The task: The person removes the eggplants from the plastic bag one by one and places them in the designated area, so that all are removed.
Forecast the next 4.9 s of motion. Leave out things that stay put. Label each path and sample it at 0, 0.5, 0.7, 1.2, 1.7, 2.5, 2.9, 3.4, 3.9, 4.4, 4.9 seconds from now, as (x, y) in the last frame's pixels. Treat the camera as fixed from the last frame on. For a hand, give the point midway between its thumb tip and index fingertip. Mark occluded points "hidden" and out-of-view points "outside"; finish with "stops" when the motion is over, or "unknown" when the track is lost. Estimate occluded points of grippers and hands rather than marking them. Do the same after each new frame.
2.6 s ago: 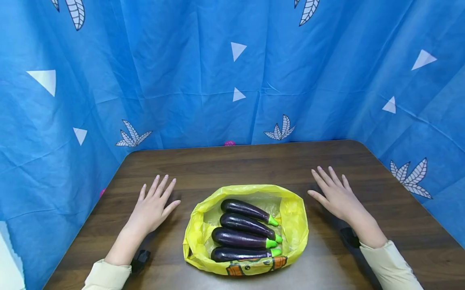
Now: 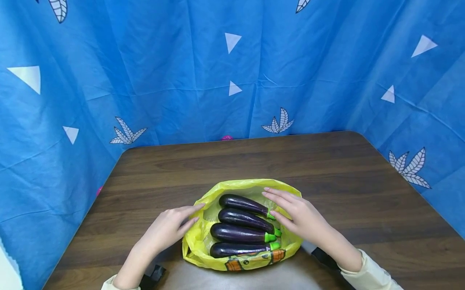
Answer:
purple eggplant with green stem: (246, 220) (246, 220) (246, 220) (246, 220) (247, 220) (247, 221) (247, 222) (246, 220) (247, 219) (251, 214) (263, 198)
right hand: (265, 205) (258, 215) (257, 218) (258, 222) (260, 226) (260, 225) (258, 223) (258, 219) (261, 214) (267, 208) (280, 194)

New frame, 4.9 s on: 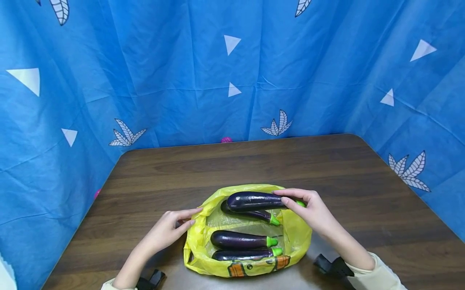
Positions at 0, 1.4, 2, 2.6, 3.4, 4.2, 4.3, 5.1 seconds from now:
purple eggplant with green stem: (262, 201) (286, 172) (290, 171) (288, 177) (289, 183) stops
right hand: (279, 197) (304, 173) (307, 174) (303, 179) (304, 183) (303, 188) stops

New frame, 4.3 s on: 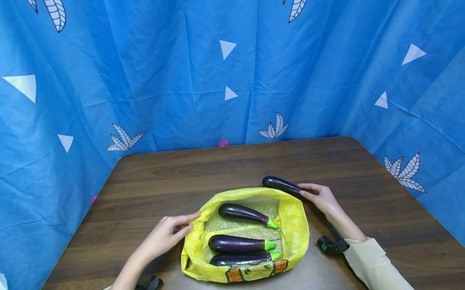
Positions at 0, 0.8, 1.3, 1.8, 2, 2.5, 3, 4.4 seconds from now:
right hand: (300, 190) (300, 191) (301, 189) (308, 181) (312, 178) (311, 176) (302, 178) (257, 219)

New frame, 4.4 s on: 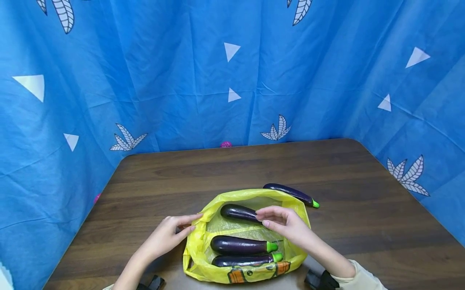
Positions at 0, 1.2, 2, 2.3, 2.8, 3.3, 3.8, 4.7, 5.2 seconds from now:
purple eggplant with green stem: (242, 246) (242, 246) (242, 245) (242, 244) (241, 241) (242, 238) (243, 232) (254, 215) (269, 201)
right hand: (259, 220) (250, 244) (250, 246) (250, 244) (250, 241) (250, 238) (253, 233) (268, 216) (286, 204)

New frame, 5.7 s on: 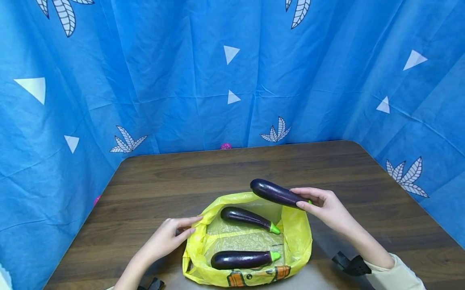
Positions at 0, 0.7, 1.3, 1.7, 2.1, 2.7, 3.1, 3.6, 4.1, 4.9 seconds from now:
purple eggplant with green stem: (280, 194) (293, 180) (295, 179) (292, 181) stops
right hand: (296, 198) (308, 186) (307, 184) (303, 184) (303, 185) (304, 187) (304, 186) (305, 184) (309, 181) (316, 172)

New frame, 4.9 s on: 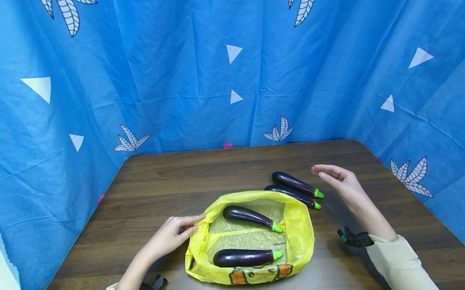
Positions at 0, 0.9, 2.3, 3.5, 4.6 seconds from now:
right hand: (318, 172) (286, 194) (260, 219) stops

